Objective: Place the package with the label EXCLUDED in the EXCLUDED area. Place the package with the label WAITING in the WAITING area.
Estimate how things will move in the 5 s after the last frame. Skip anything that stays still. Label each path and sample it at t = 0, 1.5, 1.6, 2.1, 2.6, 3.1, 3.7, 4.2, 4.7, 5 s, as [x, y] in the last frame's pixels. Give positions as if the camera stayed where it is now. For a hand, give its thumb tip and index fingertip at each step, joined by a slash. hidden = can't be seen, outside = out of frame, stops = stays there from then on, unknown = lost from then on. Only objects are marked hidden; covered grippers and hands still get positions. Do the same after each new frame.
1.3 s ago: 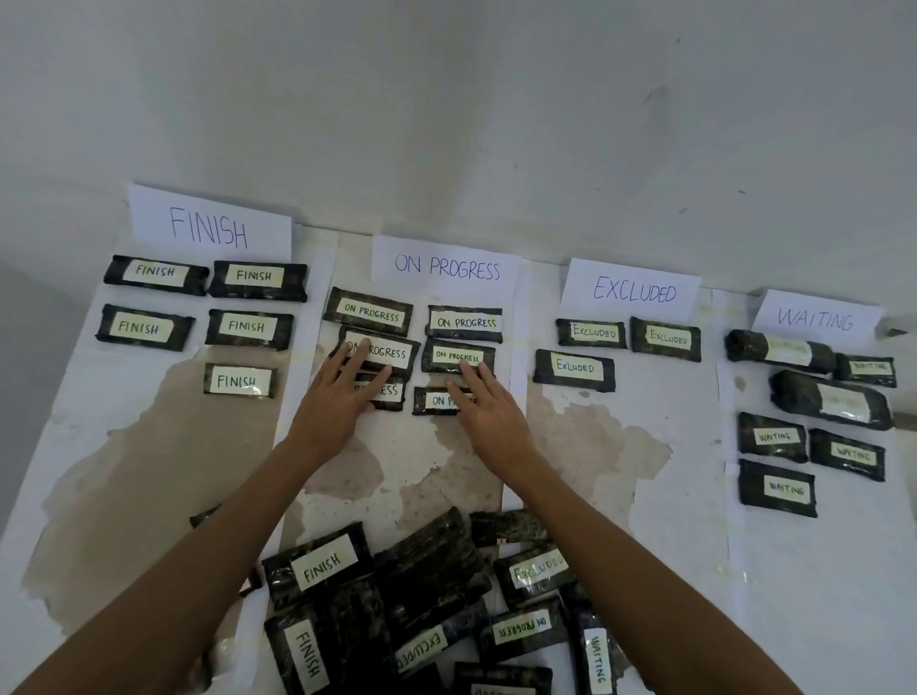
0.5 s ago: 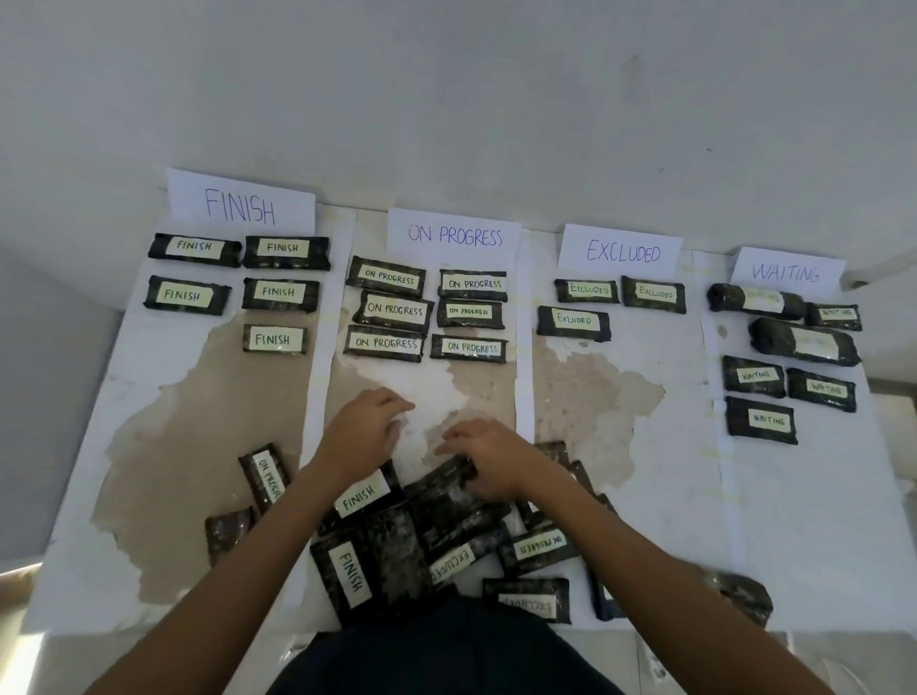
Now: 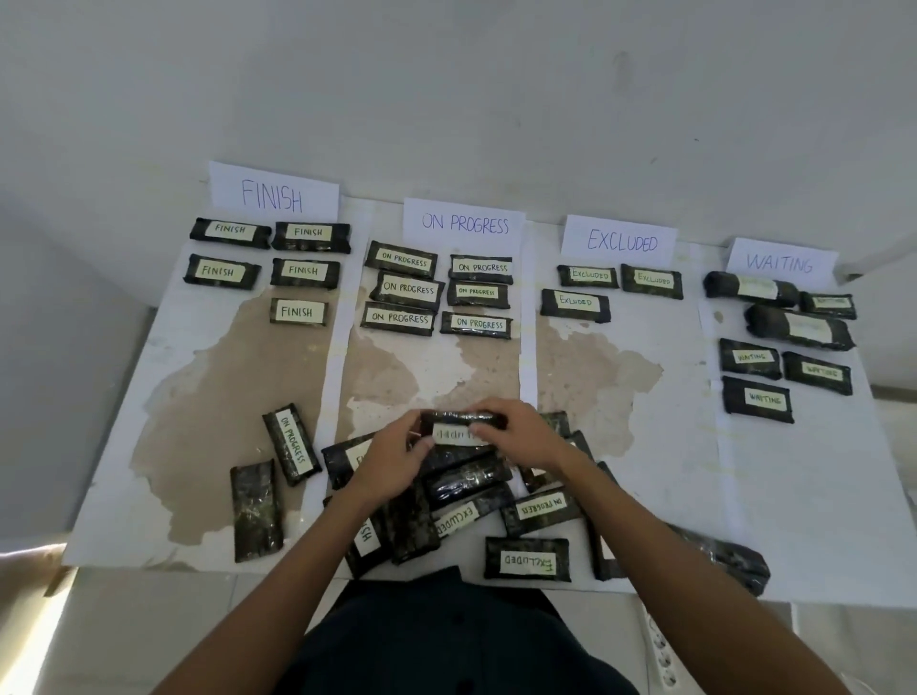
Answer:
black package labeled EXCLUDED: [461, 428] [629, 353] [643, 337] [654, 312] stops
black package labeled EXCLUDED: [545, 467] [545, 467] [545, 467] [545, 467] [545, 467] [545, 467] [551, 456] [583, 397] [585, 345] [584, 344]
left hand: [432, 436]/[440, 418] [622, 372]/[630, 324] [631, 350]/[646, 310] [641, 318]/[660, 292] [634, 339]/[643, 323] [566, 425]/[572, 407] [548, 484]/[545, 442] [568, 423]/[568, 383] [567, 351]/[576, 319] [564, 352]/[571, 321]
right hand: [473, 424]/[465, 414] [673, 369]/[674, 363] [688, 362]/[690, 355] [677, 347]/[682, 325] [675, 355]/[670, 334] [625, 432]/[615, 408] [583, 444]/[581, 427] [639, 392]/[630, 386] [625, 378]/[622, 364] [623, 379]/[618, 362]

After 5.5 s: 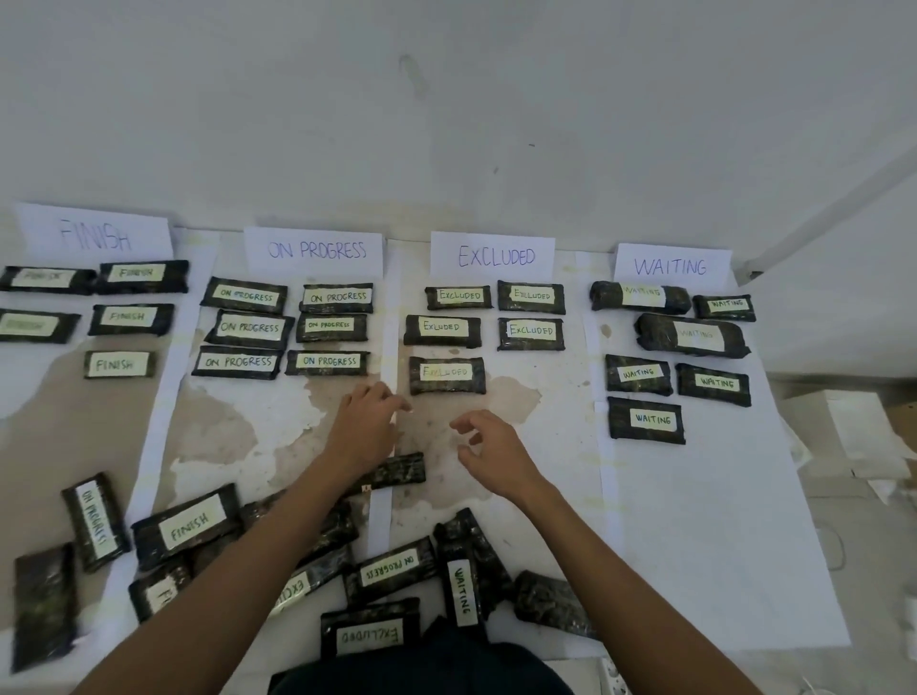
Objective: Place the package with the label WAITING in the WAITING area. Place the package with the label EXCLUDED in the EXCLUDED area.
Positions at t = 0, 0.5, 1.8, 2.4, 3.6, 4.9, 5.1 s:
slim black package labeled EXCLUDED: [390, 471] [386, 471] [464, 429] [537, 373] stops
black package labeled WAITING: [463, 590] [463, 590] [463, 590] [463, 590] [463, 590] [500, 552] [565, 519]
left hand: [389, 422]/[406, 401] [339, 487]/[356, 461] [461, 452]/[453, 410] [508, 380]/[518, 345] [446, 515]/[451, 487] [457, 573]/[465, 532] [517, 543]/[518, 491]
right hand: [460, 444]/[451, 422] [416, 462]/[407, 456] [482, 455]/[490, 429] [561, 369]/[570, 366] [478, 538]/[486, 507] [490, 591]/[500, 538] [561, 560]/[569, 502]

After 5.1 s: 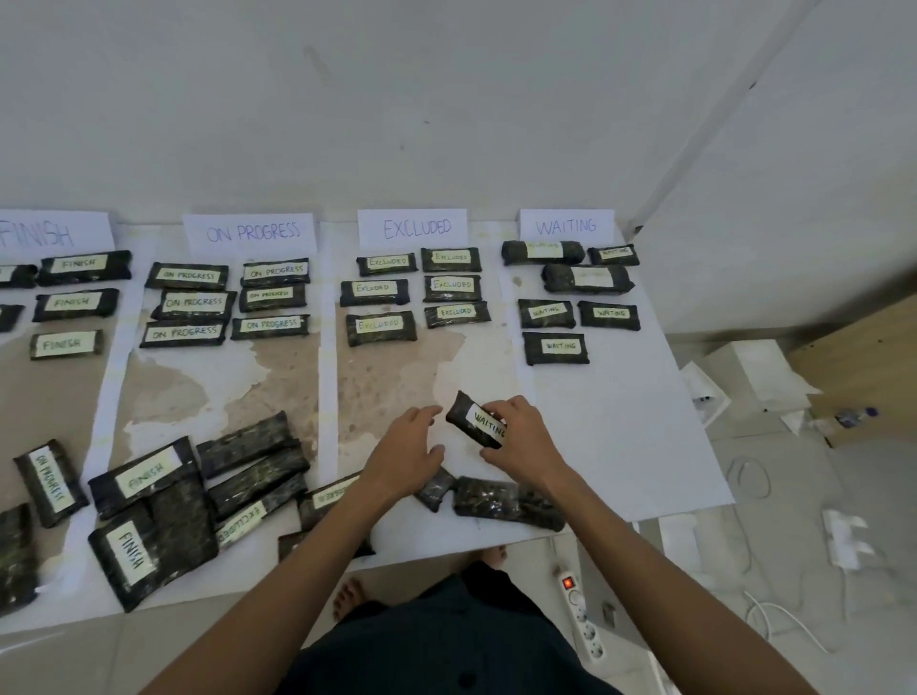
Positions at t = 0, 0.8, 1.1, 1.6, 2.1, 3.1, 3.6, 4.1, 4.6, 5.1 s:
black package labeled WAITING: [483, 421] [618, 345] stops
black roll labeled EXCLUDED: [509, 503] [509, 503] [509, 503] [509, 503] [507, 505] [500, 437] [471, 359] [466, 347] stops
black package labeled ON PROGRESS: [431, 484] [431, 484] [431, 484] [431, 484] [431, 484] [431, 484] [431, 484] [431, 484] [417, 470] [433, 455]
left hand: [441, 440]/[440, 400] [549, 361]/[563, 346] [549, 368]/[560, 355] [555, 393]/[557, 371] [485, 513]/[482, 477] [506, 464]/[489, 459] [483, 409]/[467, 393] [414, 397]/[407, 381] [388, 472]/[404, 420] [400, 472]/[416, 444]
right hand: [481, 452]/[485, 408] [628, 355]/[614, 331] [626, 359]/[611, 331] [590, 401]/[577, 364] [542, 542]/[522, 484] [512, 414]/[531, 401] [474, 386]/[472, 346] [478, 355]/[454, 332] [451, 408]/[434, 377] [460, 422]/[454, 399]

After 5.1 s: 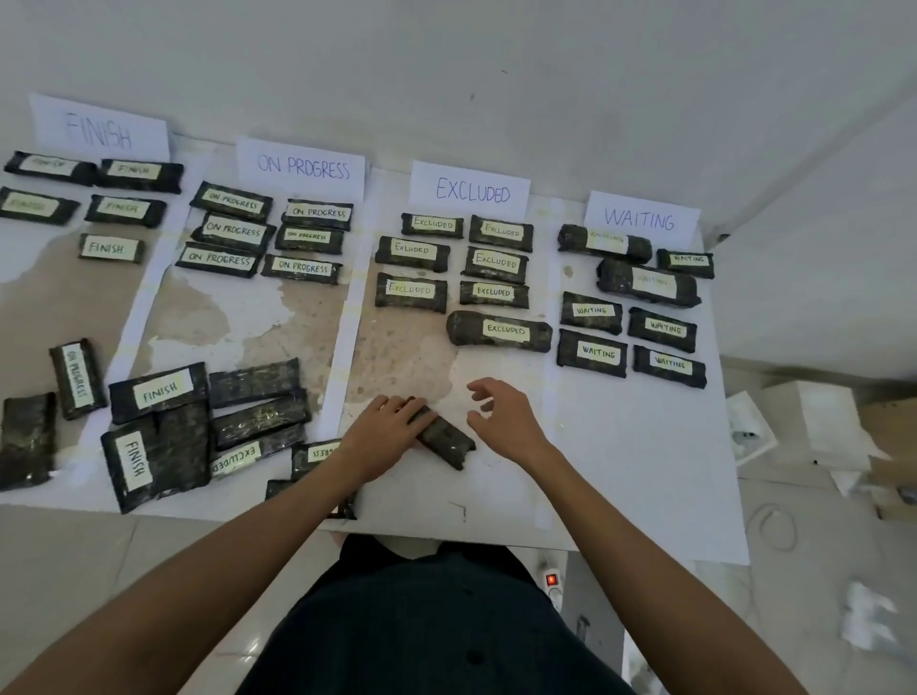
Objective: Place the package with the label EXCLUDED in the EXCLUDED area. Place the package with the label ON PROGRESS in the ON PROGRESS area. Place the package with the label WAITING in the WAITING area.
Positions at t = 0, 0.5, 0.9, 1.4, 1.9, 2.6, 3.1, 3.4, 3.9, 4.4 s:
black package labeled ON PROGRESS: [437, 436] [422, 387] [393, 378] [302, 324] [283, 307] stops
black package labeled WAITING: [254, 381] [254, 381] [254, 381] [254, 381] [254, 381] [258, 363] [253, 347] [288, 361] [422, 375] [584, 399]
left hand: [400, 445]/[422, 420] [398, 384]/[410, 394] [398, 402]/[400, 382] [282, 337]/[284, 331] [224, 352]/[229, 333] [221, 362]/[235, 352] [203, 329]/[203, 320] [277, 342]/[274, 331] [415, 363]/[428, 339] [564, 375]/[559, 358]
right hand: [470, 410]/[470, 385] [461, 380]/[462, 361] [396, 383]/[400, 349] [315, 351]/[320, 305] [303, 329]/[297, 288] [274, 359]/[268, 343] [264, 351]/[272, 337] [276, 387]/[297, 368] [433, 381]/[455, 334] [595, 423]/[600, 380]

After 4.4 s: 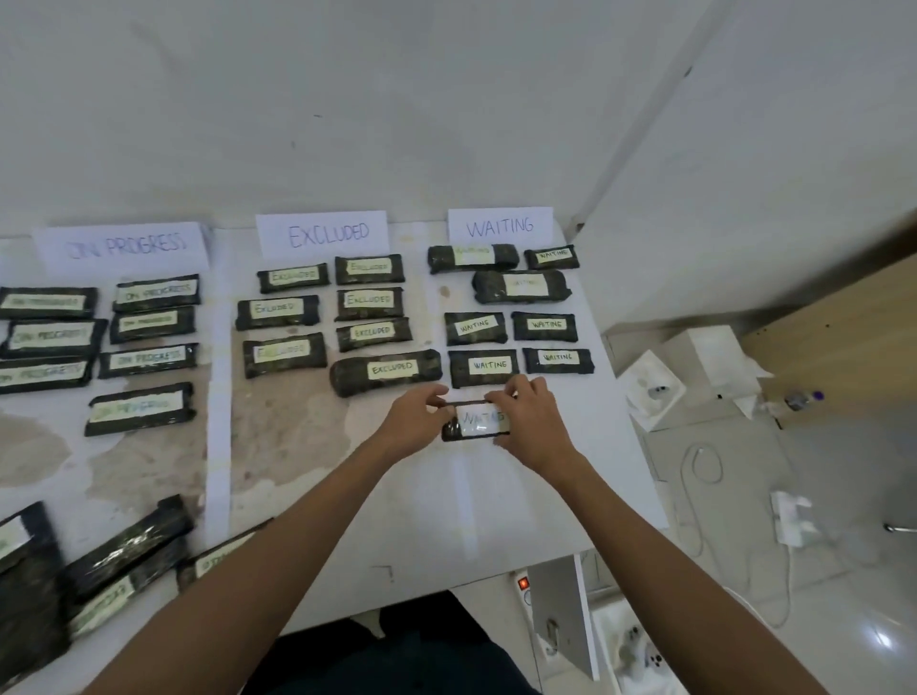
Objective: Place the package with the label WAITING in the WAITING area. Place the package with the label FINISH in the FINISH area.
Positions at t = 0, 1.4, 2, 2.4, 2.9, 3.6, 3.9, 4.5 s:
black package labeled WAITING: [480, 420] [499, 396] stops
black package labeled ON PROGRESS: [226, 556] [226, 556] [220, 562] [238, 541] [95, 552] outside [5, 430] outside
black package labeled FINISH: [14, 536] [14, 536] [14, 536] [14, 536] [14, 536] [14, 536] [14, 536] outside
left hand: [452, 404]/[446, 386] [344, 461]/[349, 435] [173, 595]/[194, 552] [169, 593]/[175, 547] [76, 555]/[103, 535] outside outside/[7, 409] outside
right hand: [496, 440]/[491, 397] [398, 469]/[391, 428] [259, 559]/[234, 529] [256, 572]/[264, 524] [90, 559]/[120, 511] outside/[23, 448] [37, 459]/[56, 441] [8, 545]/[15, 497]

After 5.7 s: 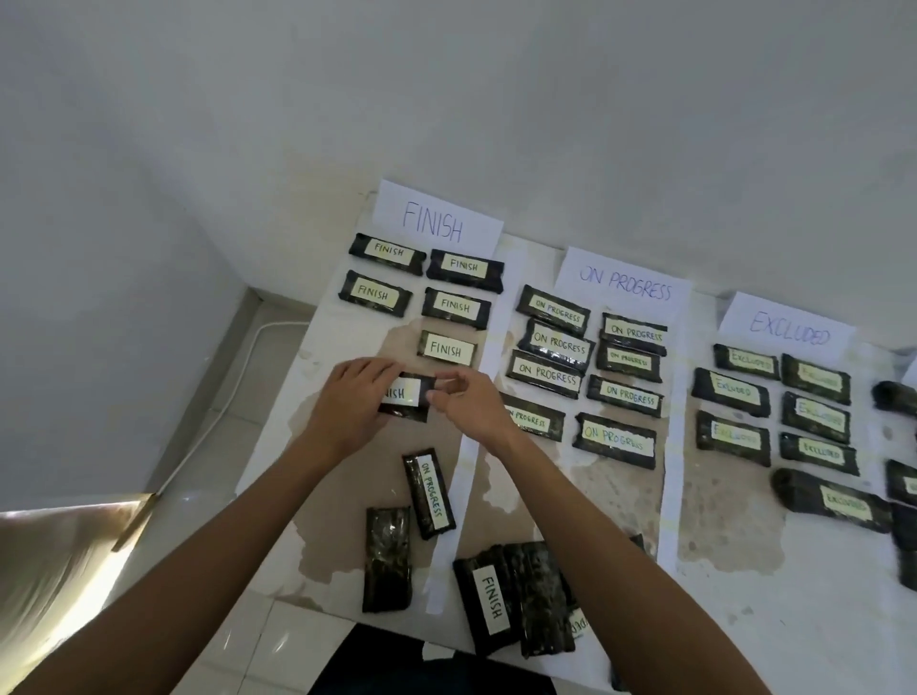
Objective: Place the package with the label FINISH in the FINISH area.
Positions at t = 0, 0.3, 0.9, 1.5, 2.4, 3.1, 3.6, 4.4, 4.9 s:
black package labeled FINISH: [391, 393] [366, 338] [374, 319] [370, 312] [373, 319] stops
black package labeled ON PROGRESS: [428, 492] [428, 492] [428, 492] [428, 492] [472, 471] [517, 458] [523, 464] stops
black package labeled FINISH: [387, 559] [387, 559] [387, 559] [387, 559] [387, 559] [387, 559] [384, 550] [470, 522] [435, 471]
left hand: [382, 423]/[392, 373] [356, 359]/[368, 319] [367, 340]/[394, 291] [382, 357]/[396, 328] [423, 480]/[436, 442] [423, 481]/[423, 455] [415, 543]/[390, 497] [464, 496]/[464, 479] [453, 498]/[449, 430]
right hand: [428, 391]/[433, 378] [451, 368]/[442, 344] [461, 351]/[434, 319] [447, 375]/[430, 345] [483, 487]/[482, 455] [518, 474]/[509, 437] [459, 507]/[455, 466] [472, 543]/[485, 487] [471, 466]/[471, 454]

